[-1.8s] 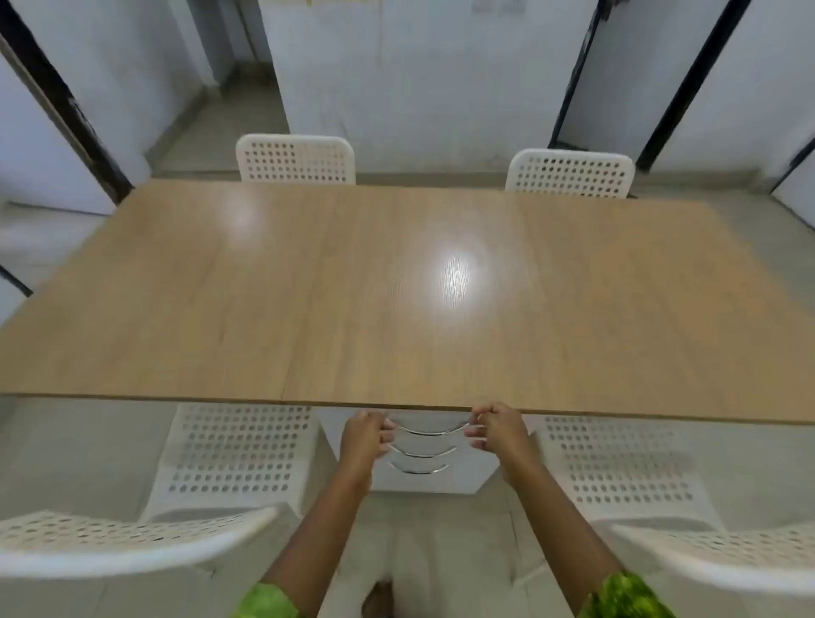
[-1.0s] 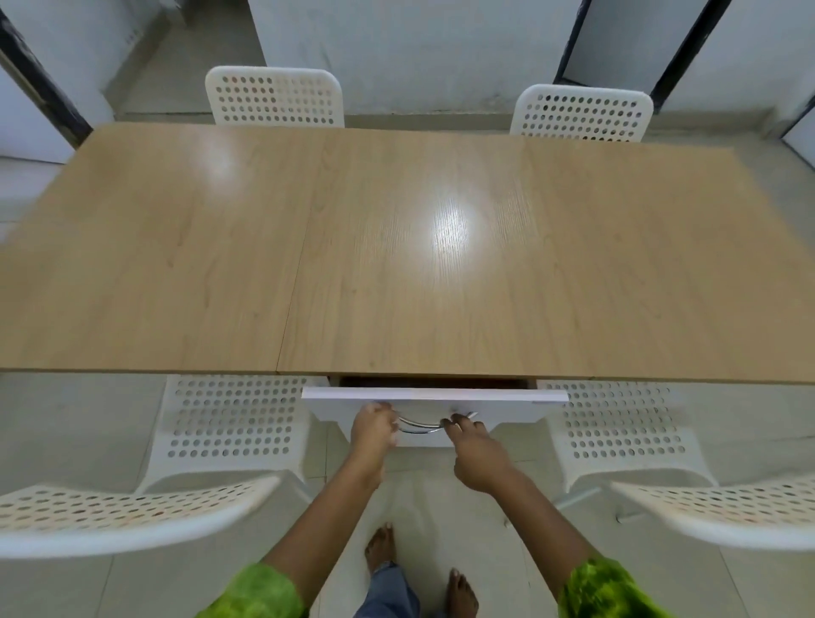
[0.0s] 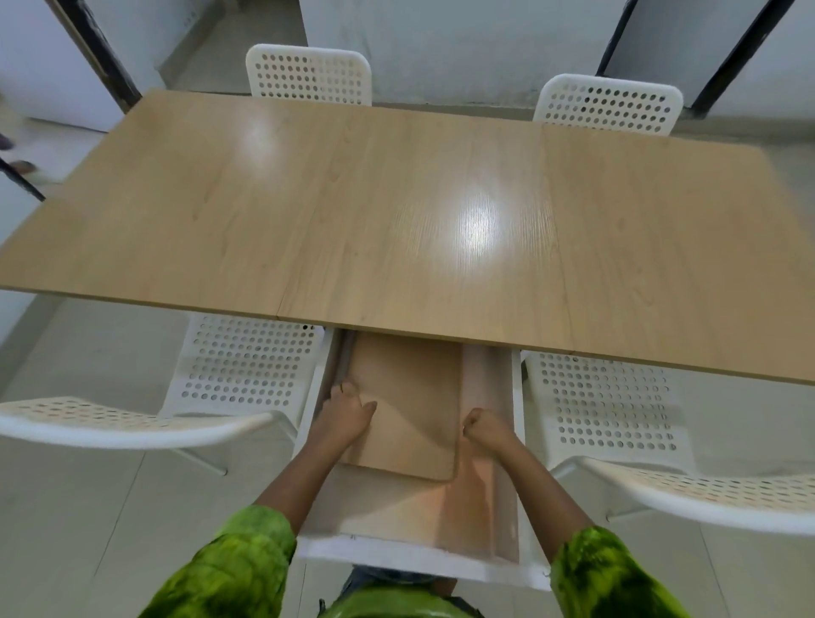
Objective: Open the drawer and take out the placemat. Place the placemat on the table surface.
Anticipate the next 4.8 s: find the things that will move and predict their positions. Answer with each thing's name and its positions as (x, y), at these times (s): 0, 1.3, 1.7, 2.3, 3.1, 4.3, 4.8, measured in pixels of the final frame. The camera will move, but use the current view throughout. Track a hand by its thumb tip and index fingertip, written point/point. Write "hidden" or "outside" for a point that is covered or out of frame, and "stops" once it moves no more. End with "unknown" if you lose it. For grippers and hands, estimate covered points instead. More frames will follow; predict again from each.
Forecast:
stack of tan placemats: (402, 405) (436, 456) (431, 358) (434, 261) (407, 271) (344, 240) (344, 240)
left hand: (371, 400)/(348, 381) (425, 420)/(405, 386) (454, 396)/(412, 304) (357, 240)/(369, 197) (334, 294)/(325, 269) (350, 275)/(343, 253) (329, 285)/(324, 274)
right hand: (471, 433)/(463, 434) (460, 418)/(456, 411) (421, 346)/(420, 333) (482, 175)/(461, 162) (491, 167)/(482, 151) (471, 245)/(466, 236) (526, 216)/(539, 209)

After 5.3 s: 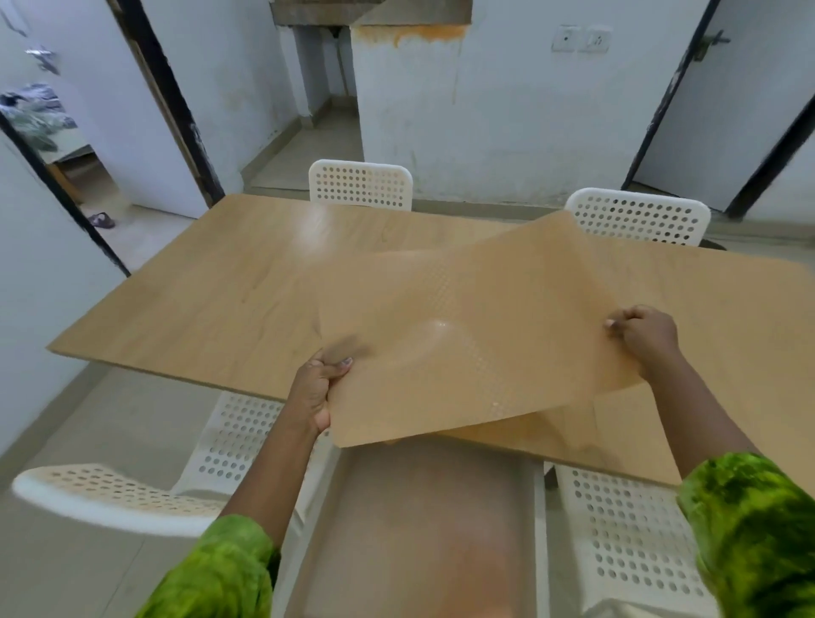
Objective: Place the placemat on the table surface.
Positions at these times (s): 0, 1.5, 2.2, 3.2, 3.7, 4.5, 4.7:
tan placemat: (471, 334) outside (764, 426) (760, 434) (732, 419) stops
left hand: (356, 367)/(355, 348) (674, 387)/(648, 346) (680, 419)/(629, 381) (715, 390)/(681, 356) (746, 372)/(705, 344) (740, 431)/(705, 391) (710, 421)/(676, 382)
right hand: (607, 324)/(613, 324) outside outside outside (765, 374)/(765, 351) (799, 451)/(806, 419) outside

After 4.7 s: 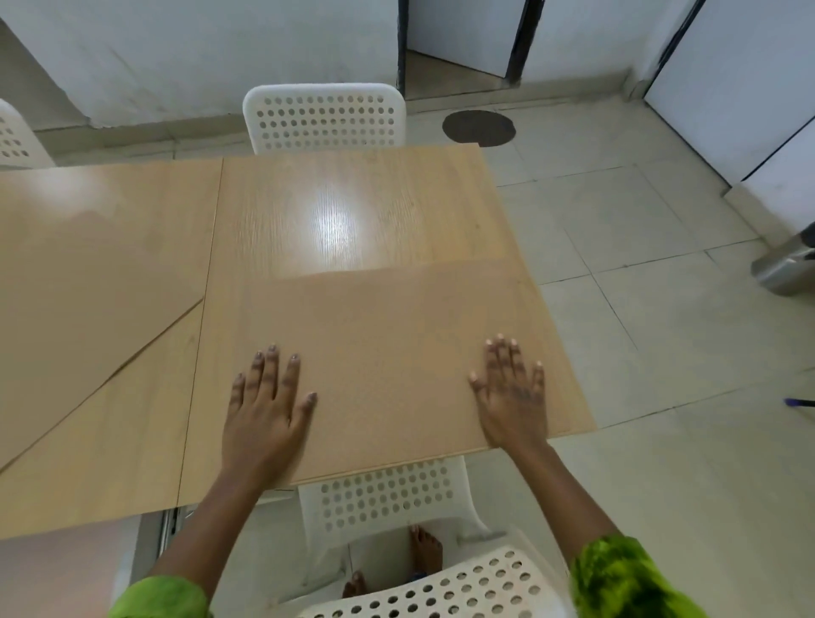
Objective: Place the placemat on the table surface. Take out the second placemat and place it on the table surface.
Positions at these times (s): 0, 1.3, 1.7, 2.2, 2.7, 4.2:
left hand: (309, 395)/(289, 352) outside outside outside outside outside
right hand: (477, 375)/(495, 337) (68, 584)/(52, 561) outside outside outside outside

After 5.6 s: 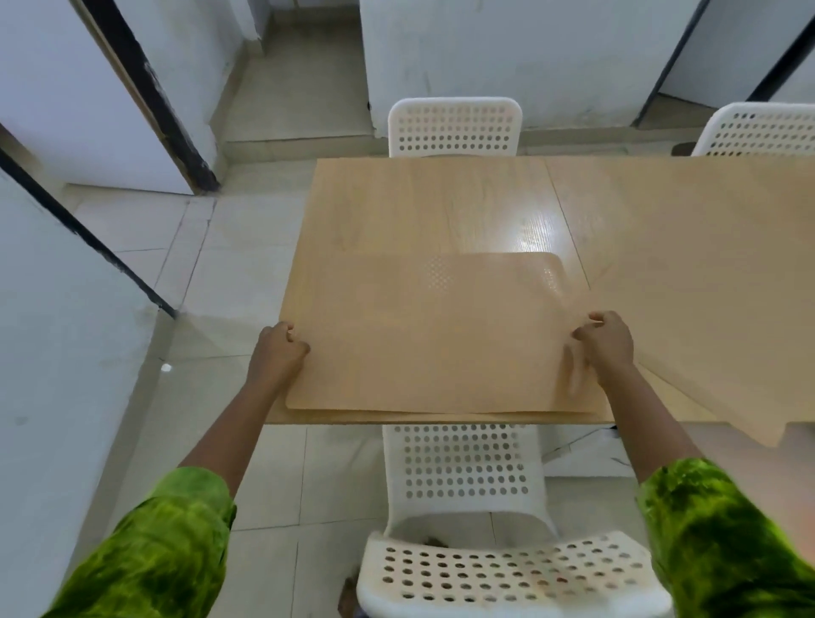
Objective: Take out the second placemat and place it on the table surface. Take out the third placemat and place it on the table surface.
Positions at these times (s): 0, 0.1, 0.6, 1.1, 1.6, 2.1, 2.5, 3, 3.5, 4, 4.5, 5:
tan placemat: hidden hidden hidden hidden hidden hidden hidden hidden hidden (716, 297) (759, 290) (761, 292)
left hand: (302, 344)/(292, 328) (312, 344)/(290, 325) (345, 372)/(333, 333) (350, 366)/(334, 328) (422, 290)/(418, 264) (374, 279)/(365, 255) (440, 352)/(433, 321) (390, 349)/(379, 316) (398, 344)/(381, 311) (595, 327)/(586, 304) (634, 318)/(621, 308) (626, 298)/(625, 289)
right hand: (575, 332)/(586, 318) (568, 345)/(579, 324) (526, 367)/(542, 338) (522, 360)/(539, 337) (438, 286)/(444, 263) (516, 273)/(535, 254) (457, 337)/(471, 309) (536, 341)/(558, 317) (551, 339)/(567, 315) (667, 373)/(682, 342) (714, 383)/(721, 345) (692, 375)/(694, 349)

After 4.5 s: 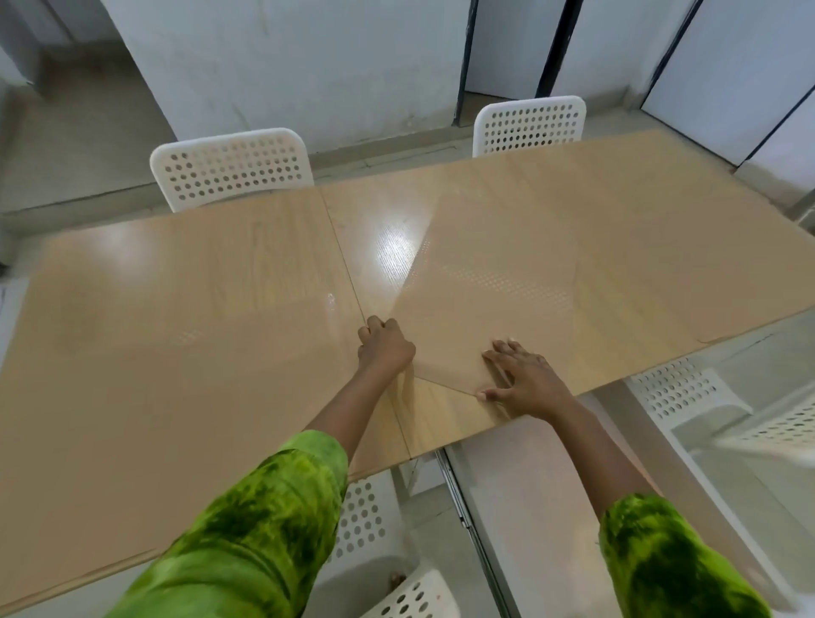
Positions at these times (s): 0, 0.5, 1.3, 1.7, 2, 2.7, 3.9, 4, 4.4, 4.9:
tan placemat: (490, 293) (490, 296) (468, 300) (451, 327) (407, 307) (5, 510) outside outside outside (53, 170)
left hand: (400, 346)/(394, 335) (385, 328)/(391, 316) (409, 327)/(413, 306) (410, 342)/(413, 318) (318, 311)/(334, 283) outside outside outside outside (6, 104)/(7, 101)
right hand: (479, 390)/(485, 347) (459, 389)/(464, 358) (512, 334)/(497, 318) (502, 344)/(489, 332) (507, 288)/(512, 267) (270, 380)/(259, 378) outside outside (15, 277)/outside (149, 221)/(135, 214)

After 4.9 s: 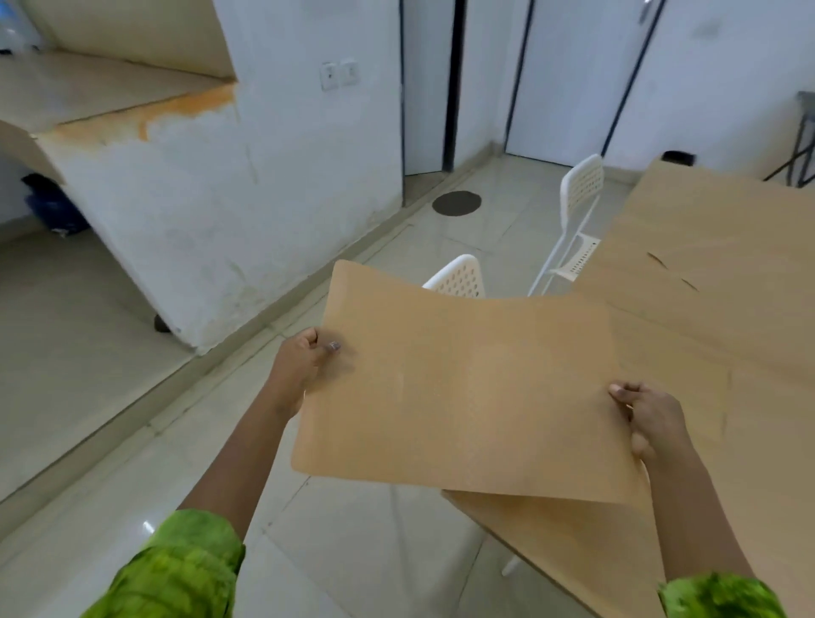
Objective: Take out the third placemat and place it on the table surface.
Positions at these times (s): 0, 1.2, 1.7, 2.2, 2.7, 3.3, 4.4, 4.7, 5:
tan placemat: (471, 392) (552, 370) (578, 384) (585, 392) (587, 389) (587, 390) (594, 385) stops
left hand: (339, 347)/(345, 342) (551, 283)/(570, 279) (595, 320)/(611, 313) (598, 325)/(620, 314) (595, 318)/(618, 317) (610, 331)/(634, 327) (609, 379)/(664, 395) (592, 346)/(635, 362) (597, 342)/(639, 352)
right hand: (606, 389)/(611, 388) (588, 517)/(595, 513) (532, 504)/(544, 523) (548, 516)/(554, 530) (555, 518)/(560, 542) (568, 504)/(578, 532) (591, 420)/(616, 465) (564, 393)/(596, 463) (558, 431)/(585, 502)

